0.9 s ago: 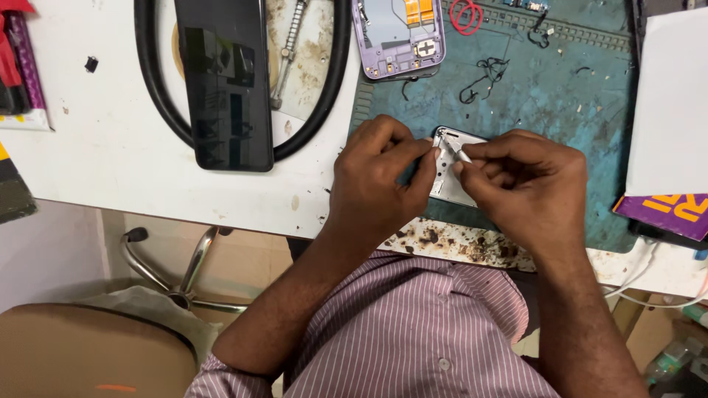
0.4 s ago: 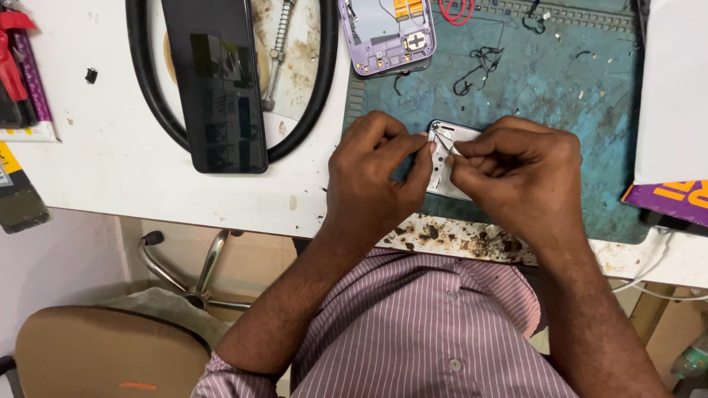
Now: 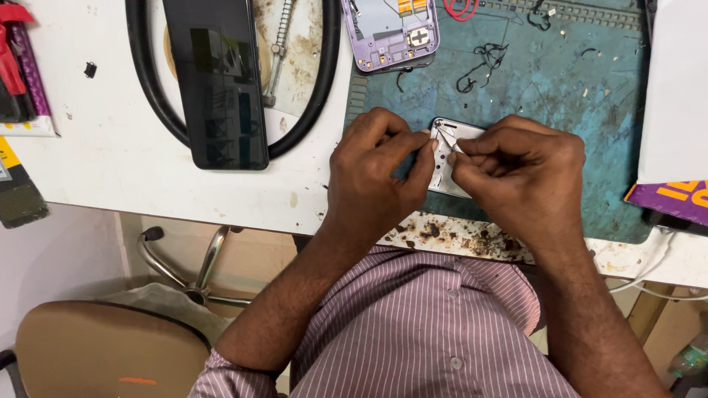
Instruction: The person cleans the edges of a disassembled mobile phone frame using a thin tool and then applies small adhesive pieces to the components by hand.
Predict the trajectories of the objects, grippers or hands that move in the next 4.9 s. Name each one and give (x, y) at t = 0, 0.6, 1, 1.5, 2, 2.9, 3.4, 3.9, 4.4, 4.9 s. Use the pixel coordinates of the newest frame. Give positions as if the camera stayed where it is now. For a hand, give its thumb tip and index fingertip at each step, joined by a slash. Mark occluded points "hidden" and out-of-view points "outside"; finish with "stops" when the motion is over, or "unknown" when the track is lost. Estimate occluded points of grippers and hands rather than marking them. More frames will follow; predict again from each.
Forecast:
thin silver craft knife: (460, 154) (460, 147) (459, 154) (457, 147) (459, 153) (460, 151) (460, 153) (468, 155) (510, 165) (491, 160)
left hand: (430, 146)/(423, 140) (429, 144)/(425, 135) (429, 150)/(425, 139) (429, 150)/(424, 142) (427, 149)/(422, 143) (432, 146)/(436, 122) (431, 147)/(433, 124) (428, 144)/(429, 119) (428, 122)/(430, 115) (411, 134)/(423, 103)
right hand: (459, 157)/(464, 146) (456, 149)/(465, 143) (450, 151)/(460, 141) (455, 150)/(462, 139) (453, 152)/(460, 141) (457, 153)/(462, 143) (454, 154)/(462, 144) (461, 154)/(469, 142) (501, 126)/(506, 123) (478, 125)/(486, 114)

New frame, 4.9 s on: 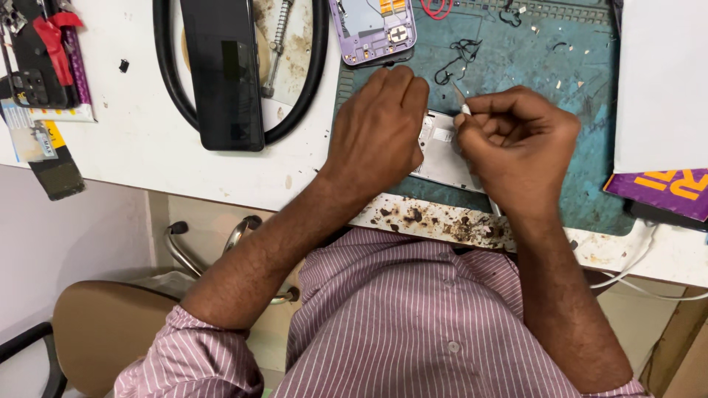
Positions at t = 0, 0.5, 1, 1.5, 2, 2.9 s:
thin silver craft knife: (477, 150) (464, 142) (463, 140) (464, 142) (516, 143) (551, 193)
left hand: (403, 128)/(412, 98) (401, 124)/(405, 111) (406, 118)/(403, 115) (370, 134)/(375, 134) (362, 90)/(349, 92) (450, 192)/(456, 121)
right hand: (463, 117)/(470, 107) (453, 115)/(463, 105) (452, 116)/(462, 106) (453, 115)/(463, 105) (521, 107)/(513, 99) (546, 167)/(555, 155)

